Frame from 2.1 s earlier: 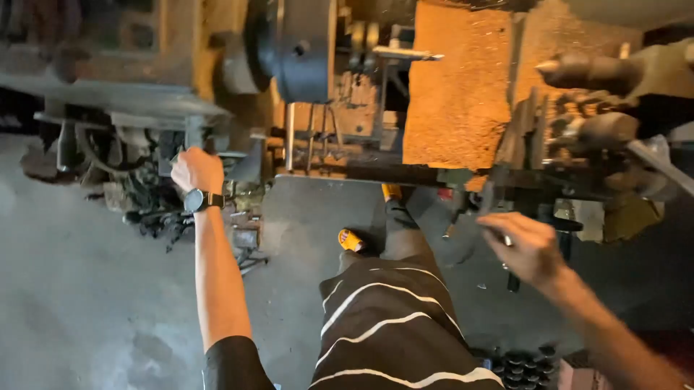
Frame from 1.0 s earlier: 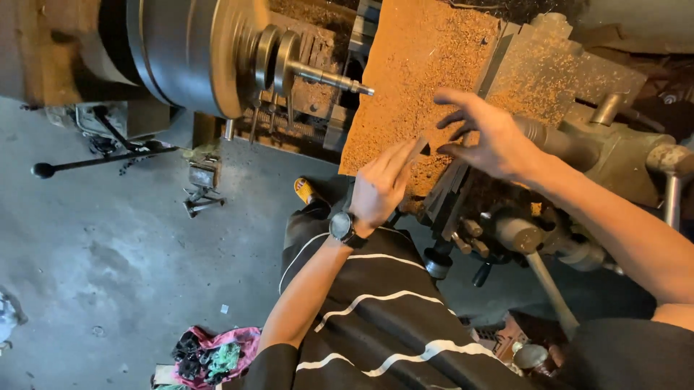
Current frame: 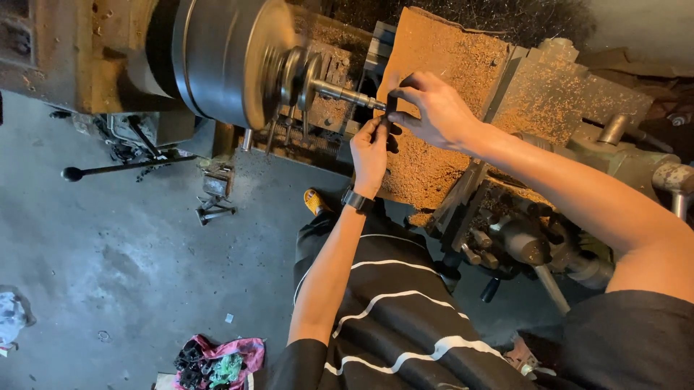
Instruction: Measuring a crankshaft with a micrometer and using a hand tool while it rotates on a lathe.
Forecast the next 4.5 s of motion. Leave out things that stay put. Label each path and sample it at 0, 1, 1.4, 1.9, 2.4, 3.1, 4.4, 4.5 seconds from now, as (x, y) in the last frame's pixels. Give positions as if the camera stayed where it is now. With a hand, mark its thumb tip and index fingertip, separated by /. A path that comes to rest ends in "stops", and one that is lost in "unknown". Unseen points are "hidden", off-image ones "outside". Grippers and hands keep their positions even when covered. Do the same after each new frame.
dark emery cloth strip: (389, 112) (384, 127) (383, 130) (384, 131) (384, 132) (383, 133) (397, 129) (395, 130)
left hand: (384, 122)/(392, 132) (383, 146)/(389, 146) (383, 151)/(387, 150) (382, 151)/(386, 149) (383, 151)/(387, 150) (380, 156)/(385, 156) (392, 157)/(396, 155) (393, 158)/(398, 158)
right hand: (391, 119)/(391, 94) (384, 113)/(388, 108) (386, 111)/(390, 110) (386, 110)/(392, 111) (385, 111)/(394, 109) (385, 115)/(395, 113) (404, 108)/(402, 101) (398, 109)/(397, 98)

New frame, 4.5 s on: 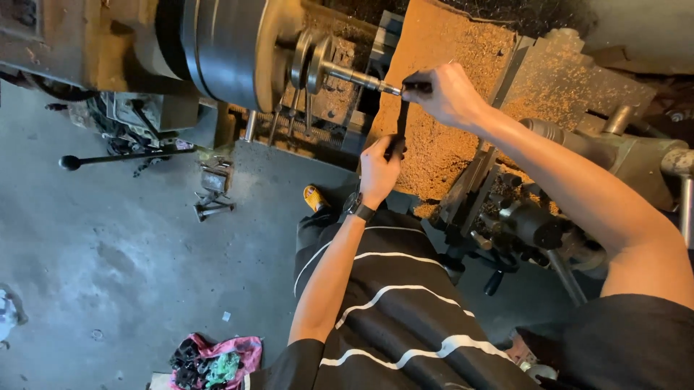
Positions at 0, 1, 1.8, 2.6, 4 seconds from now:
dark emery cloth strip: (403, 115) (393, 122) (391, 122) (394, 118) (395, 106)
left hand: (401, 144)/(406, 144) (393, 152)/(397, 149) (392, 149)/(390, 142) (393, 141)/(393, 137) (391, 118)/(399, 114)
right hand: (407, 93)/(406, 82) (400, 96)/(401, 96) (401, 97)/(406, 95) (395, 102)/(405, 85) (395, 96)/(399, 93)

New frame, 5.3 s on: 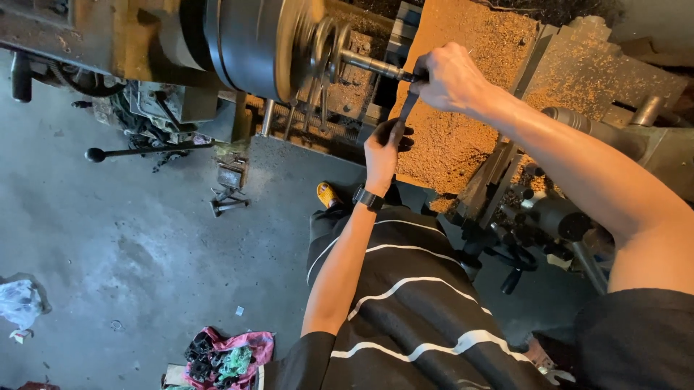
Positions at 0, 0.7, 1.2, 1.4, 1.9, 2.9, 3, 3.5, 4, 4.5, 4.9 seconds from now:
dark emery cloth strip: (409, 105) (442, 118) (457, 106) (443, 89) (418, 88) (411, 90) (410, 91) (410, 98) (413, 99) (435, 143) (424, 94)
left hand: (400, 124)/(404, 120) (431, 133)/(429, 132) (426, 129)/(427, 125) (424, 120)/(426, 107) (408, 101)/(412, 92) (411, 102)/(410, 95) (410, 102)/(410, 95) (407, 108)/(409, 100) (403, 110)/(399, 96) (415, 115)/(427, 124) (415, 103)/(419, 100)
right hand: (415, 87)/(429, 83) (460, 101)/(457, 96) (484, 77)/(491, 78) (462, 46)/(466, 41) (419, 95)/(421, 71) (417, 84)/(421, 86) (417, 83)/(421, 84) (416, 84)/(422, 81) (411, 88)/(418, 75) (433, 147)/(421, 127) (432, 72)/(432, 45)

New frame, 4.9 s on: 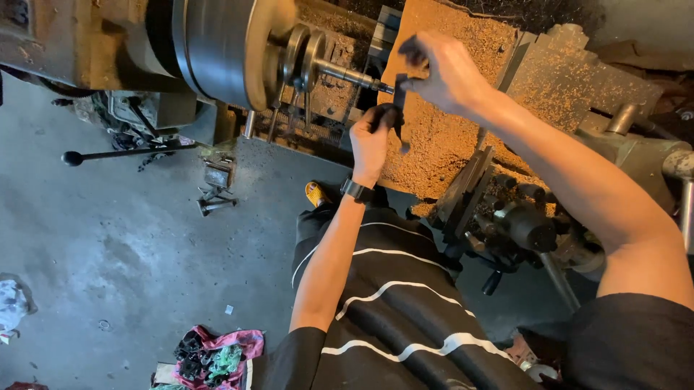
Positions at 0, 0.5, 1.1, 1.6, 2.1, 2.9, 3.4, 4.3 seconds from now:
dark emery cloth strip: (399, 105) (390, 102) (389, 110) (387, 112) (390, 115) (394, 117) (391, 118) (408, 136)
left hand: (391, 112)/(395, 110) (384, 103)/(387, 102) (387, 125)/(391, 121) (385, 130)/(387, 125) (388, 135)/(388, 129) (390, 136)/(395, 134) (388, 140)/(391, 136) (390, 149)/(391, 148)
right hand: (405, 84)/(404, 57) (389, 101)/(392, 86) (389, 95)/(394, 92) (388, 94)/(396, 91) (387, 97)/(394, 85) (393, 93)/(393, 85) (393, 92)/(398, 98) (427, 128)/(424, 119)

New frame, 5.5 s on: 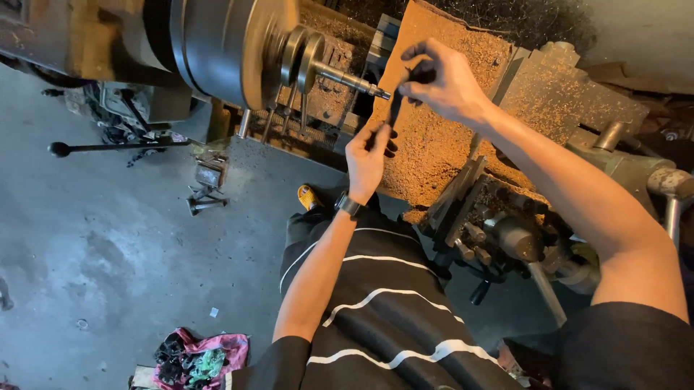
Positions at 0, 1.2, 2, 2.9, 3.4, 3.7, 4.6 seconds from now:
dark emery cloth strip: (396, 106) (385, 106) (384, 117) (382, 122) (407, 120) (311, 179) (249, 216)
left hand: (388, 129)/(394, 133) (380, 113)/(388, 122) (382, 134)/(386, 132) (372, 144)/(376, 139) (157, 138)/(139, 139) (150, 127)/(131, 101) (199, 214)/(196, 225)
right hand: (403, 85)/(405, 62) (385, 104)/(390, 97) (386, 104)/(389, 99) (384, 102)/(390, 90) (403, 122)/(403, 118) (339, 176)/(324, 148) (230, 219)/(239, 205)

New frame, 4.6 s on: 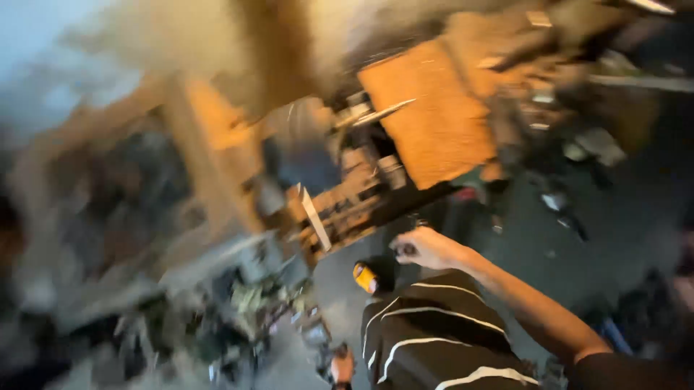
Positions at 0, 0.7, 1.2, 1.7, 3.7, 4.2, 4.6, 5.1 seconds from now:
dark emery cloth strip: (408, 248) outside hidden hidden hidden hidden hidden hidden
micrometer with black frame: hidden hidden hidden (550, 49) (404, 94) (405, 102) (405, 103) (436, 79)
left hand: (349, 345)/(354, 358) (401, 272)/(398, 275) (432, 253)/(428, 256) (545, 89)/(535, 72) (422, 112)/(429, 118) (421, 110)/(429, 119) (421, 112)/(429, 120) (454, 109)/(444, 103)
right hand: (399, 261)/(394, 250) (676, 5)/outside unknown

